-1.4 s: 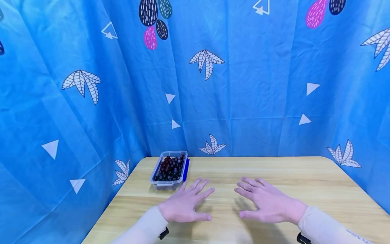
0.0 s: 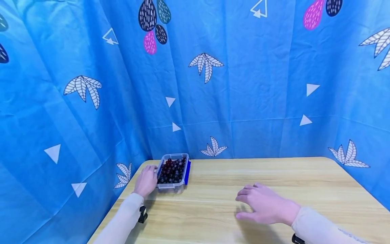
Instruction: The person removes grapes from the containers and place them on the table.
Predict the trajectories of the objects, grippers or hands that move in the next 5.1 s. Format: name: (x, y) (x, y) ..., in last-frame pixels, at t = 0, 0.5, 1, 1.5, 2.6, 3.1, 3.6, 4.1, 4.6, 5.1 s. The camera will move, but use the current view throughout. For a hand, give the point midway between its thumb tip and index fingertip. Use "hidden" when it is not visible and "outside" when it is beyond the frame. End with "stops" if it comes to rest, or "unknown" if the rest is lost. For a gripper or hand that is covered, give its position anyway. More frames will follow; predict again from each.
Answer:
clear plastic container with blue clips: (172, 172) (172, 172) (172, 172) (172, 171) (173, 172) (177, 174) (183, 178) (189, 182) (194, 187) (198, 190)
bunch of black grapes: (171, 175) (171, 175) (171, 175) (171, 174) (171, 175) (176, 177) (182, 181) (188, 186) (193, 191) (197, 194)
bunch of purple grapes: (180, 165) (180, 165) (180, 165) (179, 164) (179, 166) (184, 168) (190, 170) (196, 174) (202, 178) (206, 180)
left hand: (153, 171) (153, 172) (154, 170) (154, 171) (154, 171) (159, 174) (164, 177) (170, 181) (175, 186) (178, 190)
right hand: (234, 209) (225, 205) (208, 185) (192, 174) (180, 171) (186, 177) (192, 182) (199, 189) (204, 188) (208, 190)

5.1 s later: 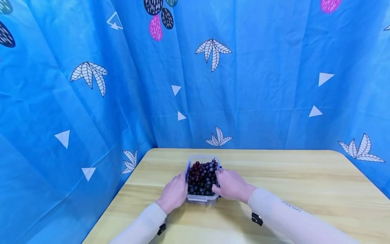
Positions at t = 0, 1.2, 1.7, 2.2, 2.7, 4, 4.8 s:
clear plastic container with blue clips: (203, 180) (206, 184) stops
bunch of black grapes: (202, 184) (205, 188) (206, 188) (206, 189) stops
bunch of purple grapes: (211, 171) (212, 175) (213, 176) (214, 176) (212, 176) (215, 189) (215, 189)
left hand: (183, 179) (187, 183) (189, 175) (190, 172) stops
right hand: (212, 180) (217, 184) (218, 185) (217, 186) (215, 184) (193, 197) (198, 199)

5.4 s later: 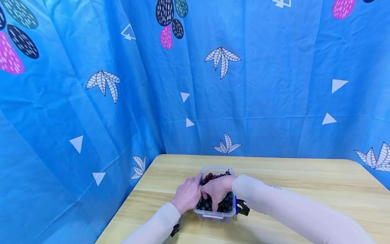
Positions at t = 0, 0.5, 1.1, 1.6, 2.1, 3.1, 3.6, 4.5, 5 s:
bunch of black grapes: (217, 199) (217, 199) (217, 199) (216, 199) (217, 198) (221, 188) (233, 184) (254, 179) (259, 182)
right hand: (208, 207) (208, 205) (207, 202) (210, 202) (210, 198) (216, 183) (228, 178) (249, 172) (254, 174)

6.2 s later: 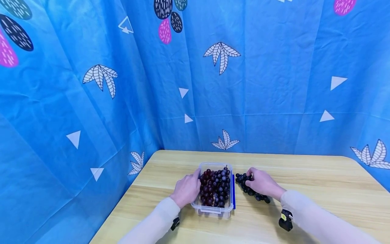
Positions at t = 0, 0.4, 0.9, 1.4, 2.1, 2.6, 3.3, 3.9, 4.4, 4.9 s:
bunch of black grapes: (252, 188) (252, 187) (252, 187) (250, 187) (246, 190) (249, 190) (248, 190) (246, 192) stops
right hand: (245, 180) (245, 181) (250, 187) (248, 186) (246, 186) (248, 179) (249, 182) (248, 182) stops

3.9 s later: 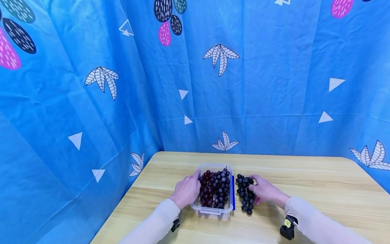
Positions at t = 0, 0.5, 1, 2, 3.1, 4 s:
right hand: (247, 183) (246, 185) (245, 184) (247, 178) (218, 173) (214, 177)

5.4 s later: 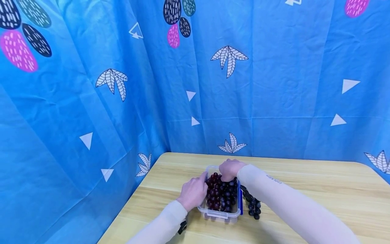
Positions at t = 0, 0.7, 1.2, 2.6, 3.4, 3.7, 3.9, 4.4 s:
right hand: (223, 179) (223, 176) (226, 176) (226, 174) (223, 173) (221, 171) (222, 172) (223, 179)

